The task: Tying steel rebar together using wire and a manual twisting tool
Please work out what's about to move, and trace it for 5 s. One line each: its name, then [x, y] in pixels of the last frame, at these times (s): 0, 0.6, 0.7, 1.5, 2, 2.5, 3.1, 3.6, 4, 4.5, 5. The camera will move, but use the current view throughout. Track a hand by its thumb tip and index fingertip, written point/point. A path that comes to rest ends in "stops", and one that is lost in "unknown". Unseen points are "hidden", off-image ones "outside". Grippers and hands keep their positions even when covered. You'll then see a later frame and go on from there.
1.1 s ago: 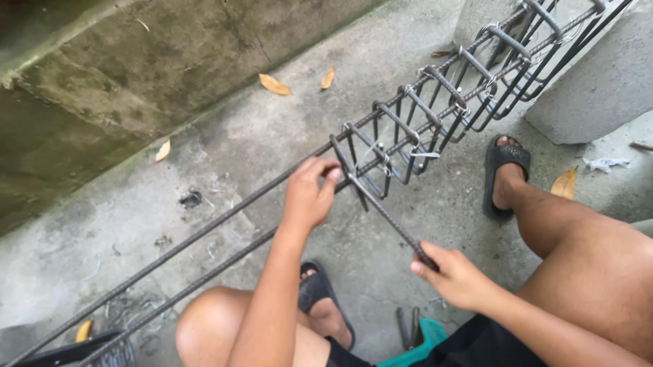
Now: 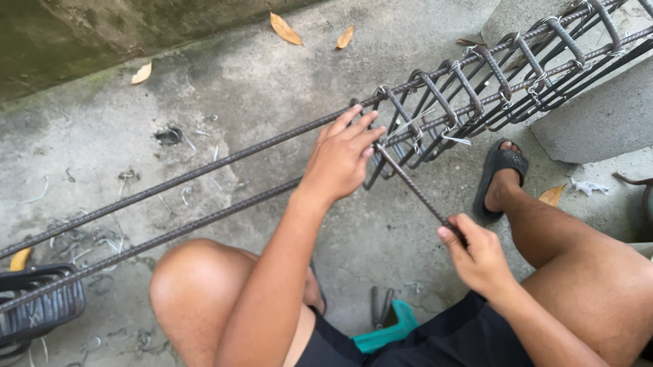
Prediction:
rebar twisting tool with hook and loop handle: [428, 204] [459, 212] [456, 219] [487, 205] [484, 211] [481, 219] [476, 218] [477, 223] [470, 228] [466, 225] [455, 202]
rectangular steel stirrup: [364, 138] [360, 126] [361, 127] [360, 120] [364, 125] [370, 125] [367, 129] [365, 125] [367, 136] stops
left hand: [372, 152]/[383, 131] [382, 159]/[375, 127] [381, 158]/[374, 127] [387, 162]/[392, 130] [391, 161]/[392, 153] [403, 143]/[389, 149] [391, 150]/[361, 143] [383, 151]/[363, 139] [378, 176]/[356, 80] [378, 166]/[351, 93] [374, 177]/[340, 105]
right hand: [442, 232]/[444, 228] [482, 223]/[467, 238] [476, 236]/[463, 249] [489, 243]/[485, 248] [486, 243]/[482, 248] [481, 245]/[475, 252] [478, 245]/[472, 250] [480, 247]/[472, 256] [471, 257]/[466, 256] [465, 258]/[460, 252] [465, 240]/[456, 220]

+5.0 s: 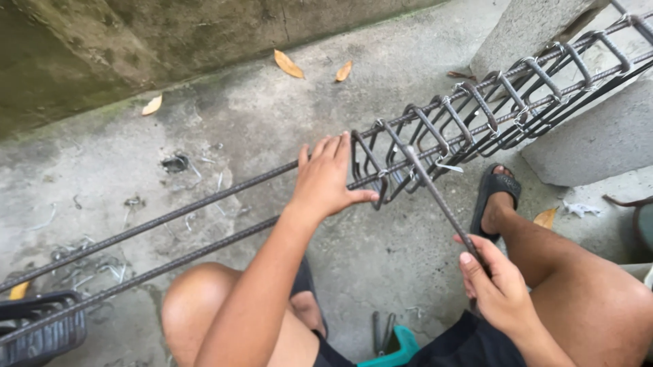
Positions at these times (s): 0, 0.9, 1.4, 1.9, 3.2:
rebar twisting tool with hook and loop handle: [454, 222] [404, 177] [407, 173] [410, 177] [412, 185]
left hand: [376, 198]/[344, 131] [359, 190]/[346, 137] [358, 190]/[346, 137] stops
right hand: [465, 259]/[456, 240] [416, 214]/[404, 183] [419, 211]/[406, 180] [418, 209]/[409, 178] [416, 220]/[418, 201]

